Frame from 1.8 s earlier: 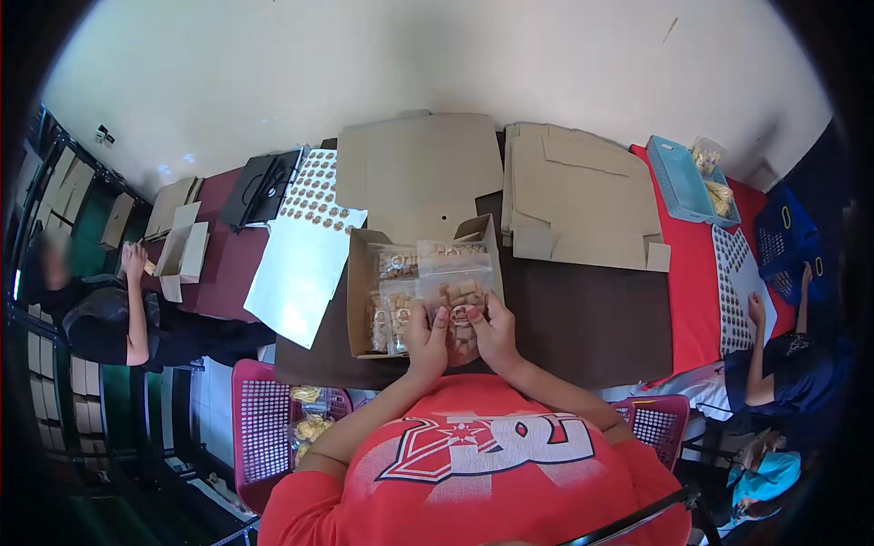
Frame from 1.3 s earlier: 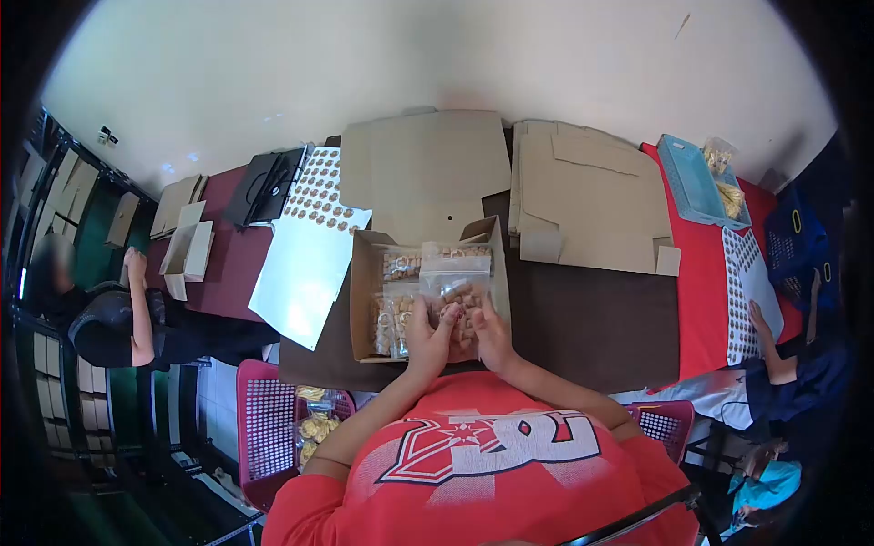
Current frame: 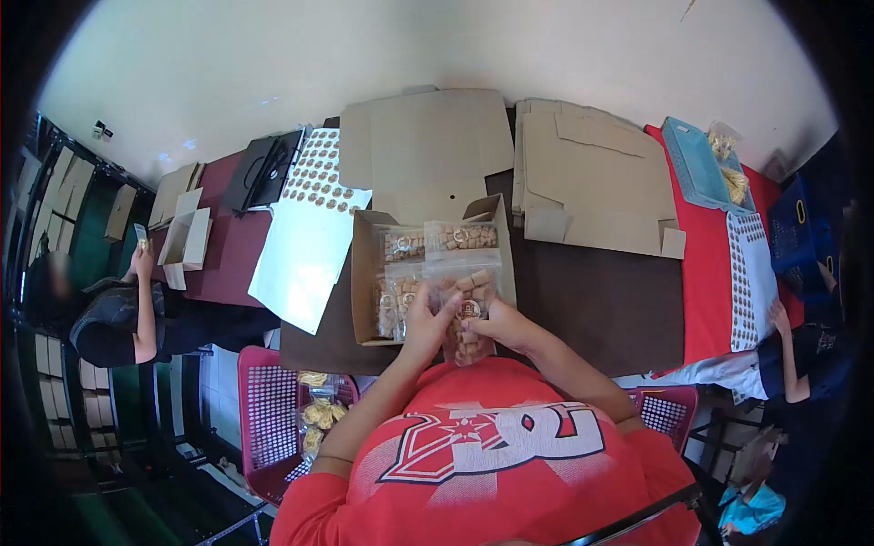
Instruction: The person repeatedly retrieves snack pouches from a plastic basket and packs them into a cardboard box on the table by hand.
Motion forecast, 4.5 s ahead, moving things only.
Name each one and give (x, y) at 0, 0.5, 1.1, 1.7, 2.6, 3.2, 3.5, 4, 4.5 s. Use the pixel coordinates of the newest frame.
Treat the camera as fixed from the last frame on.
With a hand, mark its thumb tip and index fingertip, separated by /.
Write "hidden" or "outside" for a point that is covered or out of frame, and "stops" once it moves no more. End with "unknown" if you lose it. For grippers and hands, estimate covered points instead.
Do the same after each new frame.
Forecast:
clear snack pouch with round sticker: (466, 306) (459, 313) (467, 326) (463, 301) (468, 302) (459, 286) (450, 296) (456, 325) (476, 309)
left hand: (458, 295)/(453, 288) (460, 302)/(453, 300) (448, 299)/(454, 298) (452, 300)/(444, 286) (457, 302)/(456, 301) (435, 285)/(422, 267) (437, 291)/(440, 273) (420, 290)/(417, 279) (457, 323)/(461, 308)
right hand: (460, 325)/(456, 294) (455, 330)/(459, 294) (479, 299)/(477, 297) (486, 285)/(476, 285) (474, 302)/(477, 294) (485, 280)/(486, 267) (478, 285)/(470, 266) (461, 288)/(446, 295) (488, 282)/(468, 290)

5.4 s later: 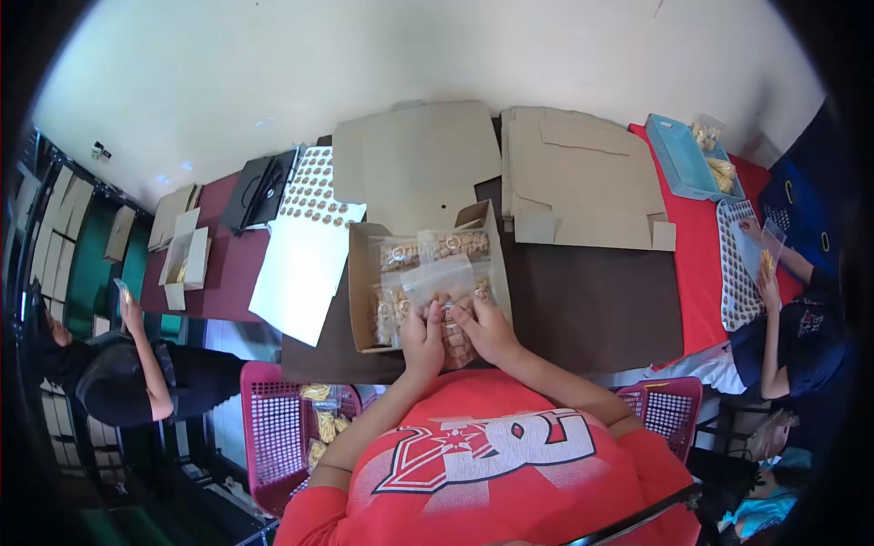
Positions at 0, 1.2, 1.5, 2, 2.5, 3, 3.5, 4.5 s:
clear snack pouch with round sticker: (447, 308) (489, 288) (471, 294) (459, 292) (478, 301) stops
clear snack pouch with round sticker: hidden hidden hidden hidden (592, 472) (592, 472) (595, 471) (419, 362)
left hand: (431, 306)/(434, 301) (456, 332)/(451, 309) (449, 338)/(441, 311) (451, 342)/(452, 324) (461, 347)/(461, 322) (596, 441)/(607, 426) (577, 445)/(587, 436) (400, 365)/(415, 363)
right hand: (455, 311)/(457, 308) (491, 298)/(515, 270) (468, 302)/(491, 269) (460, 302)/(464, 297) (563, 450)/(575, 443) (586, 487)/(586, 493) (578, 474)/(586, 476) (448, 379)/(421, 376)

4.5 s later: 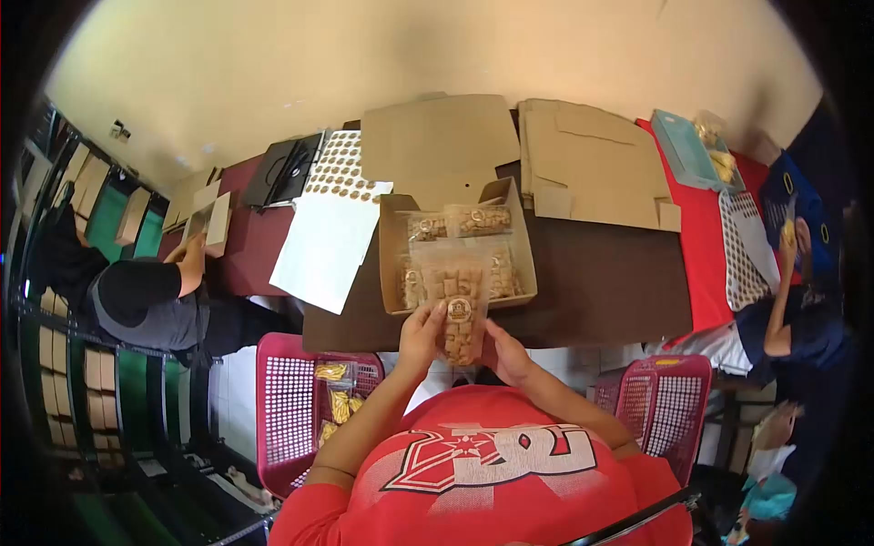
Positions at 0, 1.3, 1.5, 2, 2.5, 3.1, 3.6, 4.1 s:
clear snack pouch with round sticker: (456, 308) (471, 237) (470, 238) (473, 240) (469, 248) (470, 253) (479, 254) (471, 258)
left hand: (442, 305)/(454, 307) (457, 228)/(461, 239) (456, 226)/(461, 242) (453, 223)/(463, 239) (476, 231)/(462, 225) (461, 232)/(459, 233) (468, 244)/(466, 238) (460, 239)/(458, 234)
right hand: (486, 321)/(458, 323) (482, 223)/(472, 230) (486, 218)/(471, 226) (468, 248)/(465, 233) (472, 267)/(476, 239) (473, 262)/(475, 241) (492, 240)/(481, 253) (472, 270)/(472, 241)

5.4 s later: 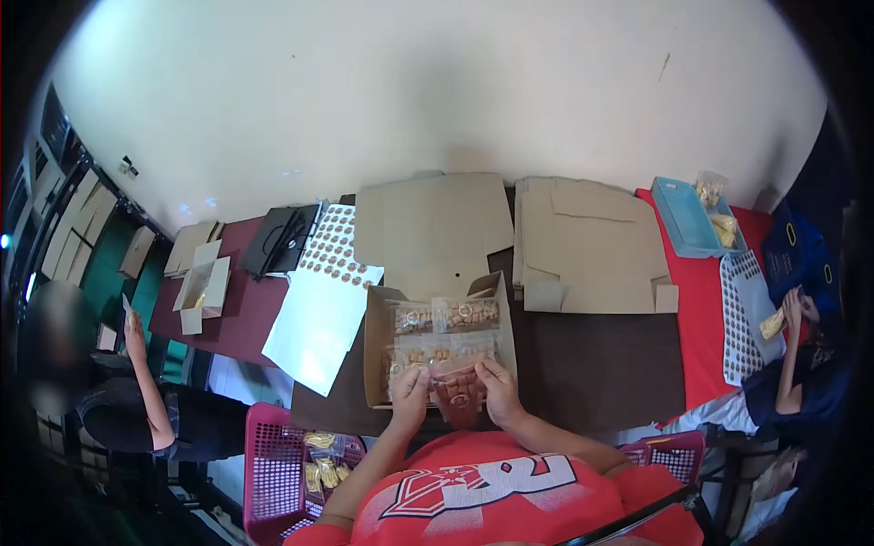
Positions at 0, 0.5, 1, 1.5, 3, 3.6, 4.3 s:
clear snack pouch with round sticker: (457, 389) (462, 382) (452, 375) (447, 373) (472, 379) (495, 374) (465, 372)
left hand: (431, 371)/(438, 379) (459, 371)/(453, 366) (443, 365)/(440, 366) (427, 350)/(430, 357) (458, 348)/(451, 351) (494, 365)/(496, 361) (480, 337)/(472, 335)
right hand: (479, 362)/(467, 366) (484, 354)/(482, 344) (454, 365)/(471, 355) (454, 358)/(455, 355) (490, 342)/(479, 346) (502, 355)/(519, 341) (501, 363)/(493, 357)

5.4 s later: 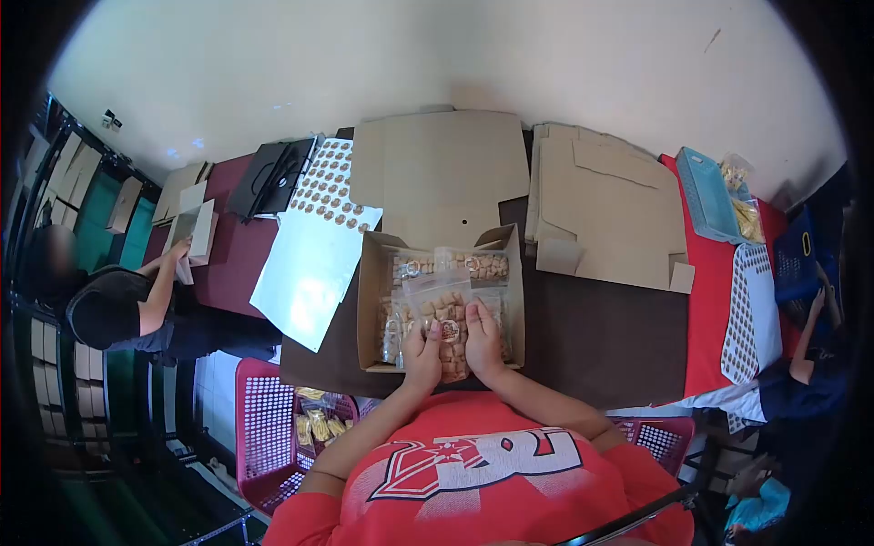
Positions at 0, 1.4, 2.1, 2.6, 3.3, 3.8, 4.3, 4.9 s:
clear snack pouch with round sticker: (445, 326) (487, 324) stops
clear snack pouch with round sticker: hidden hidden (596, 507) (565, 488) (563, 503) (590, 489) (556, 417) (438, 340)
left hand: (437, 323)/(441, 315) (272, 415)/(281, 406) (668, 526)/(670, 516) (662, 478)/(659, 475) (641, 494)/(643, 492) (616, 509)/(619, 491) (515, 439)/(514, 413) (429, 338)/(426, 320)
right hand: (464, 309)/(466, 312) (479, 364)/(488, 350) (616, 506)/(619, 506) (570, 493)/(576, 488) (573, 492)/(573, 490) (591, 490)/(586, 491) (566, 442)/(551, 421) (446, 344)/(460, 320)

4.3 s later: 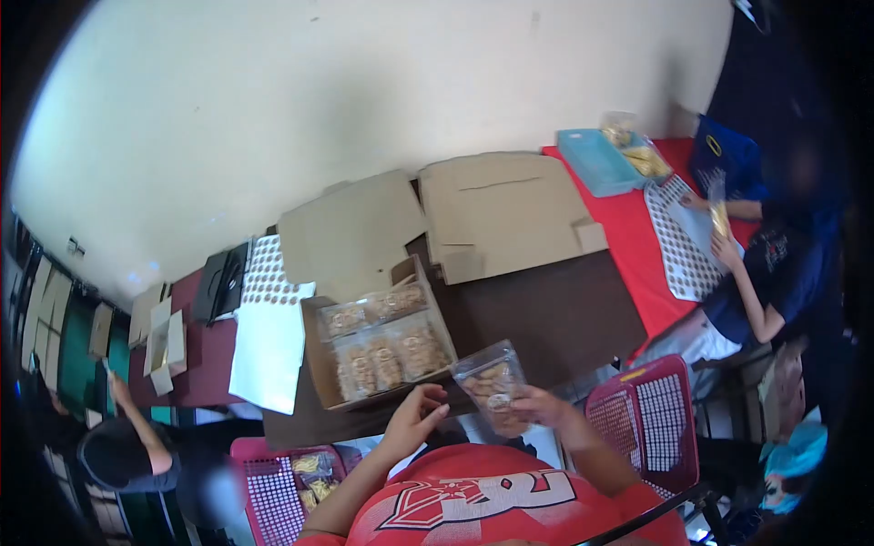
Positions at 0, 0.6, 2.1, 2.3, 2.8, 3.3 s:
clear snack pouch with round sticker: (494, 390) (362, 354) (345, 326) (348, 333) (362, 333) (363, 337)
left hand: (449, 412)/(443, 393) (349, 349)/(346, 338) (339, 318)/(342, 311) (333, 318)/(344, 318) (347, 321)/(356, 318) (359, 343)/(358, 324)
right hand: (511, 408)/(493, 397) (366, 352)/(378, 335) (347, 349)/(366, 312) (338, 339)/(360, 316) (365, 328)/(374, 316) (367, 330)/(378, 324)

